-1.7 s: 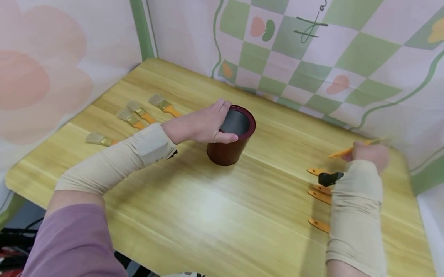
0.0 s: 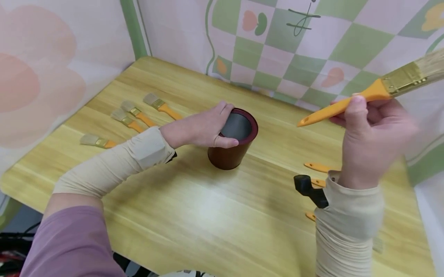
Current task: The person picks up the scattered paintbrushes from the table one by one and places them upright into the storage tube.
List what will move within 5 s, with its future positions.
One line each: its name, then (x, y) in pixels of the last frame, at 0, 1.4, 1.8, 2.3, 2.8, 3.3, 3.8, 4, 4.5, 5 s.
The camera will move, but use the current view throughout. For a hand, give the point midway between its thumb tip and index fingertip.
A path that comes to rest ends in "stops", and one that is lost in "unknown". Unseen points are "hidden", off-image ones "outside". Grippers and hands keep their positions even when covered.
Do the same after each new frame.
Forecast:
orange-handled paintbrush: (375, 92) (273, 108) (240, 128) stops
right hand: (364, 98) (270, 117) (262, 122) (273, 120) (283, 122) (298, 132) (306, 142) (308, 146) (324, 157) (335, 164)

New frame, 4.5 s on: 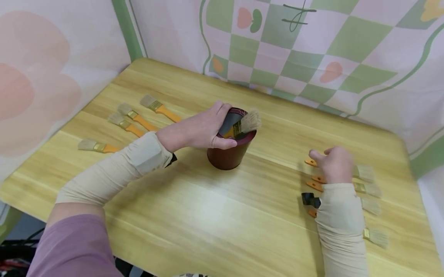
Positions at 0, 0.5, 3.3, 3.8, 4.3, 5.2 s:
orange-handled paintbrush: (343, 168) (342, 169) hidden hidden (348, 166) (359, 162)
right hand: (324, 154) (335, 160) unknown

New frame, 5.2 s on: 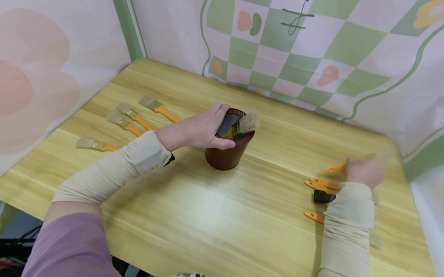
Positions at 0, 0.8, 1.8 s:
orange-handled paintbrush: (354, 163) (356, 132) hidden
right hand: (365, 162) (358, 134) unknown

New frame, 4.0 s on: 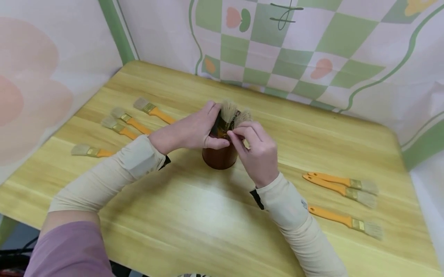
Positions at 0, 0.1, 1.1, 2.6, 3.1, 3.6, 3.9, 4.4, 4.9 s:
orange-handled paintbrush: (345, 182) (345, 182) (345, 182) (342, 180) (349, 182) (350, 183) (345, 182) (339, 178) (340, 167)
right hand: (241, 132) (244, 130) (307, 124) (354, 179) (363, 178) (356, 186) (352, 185) (349, 181) (345, 171)

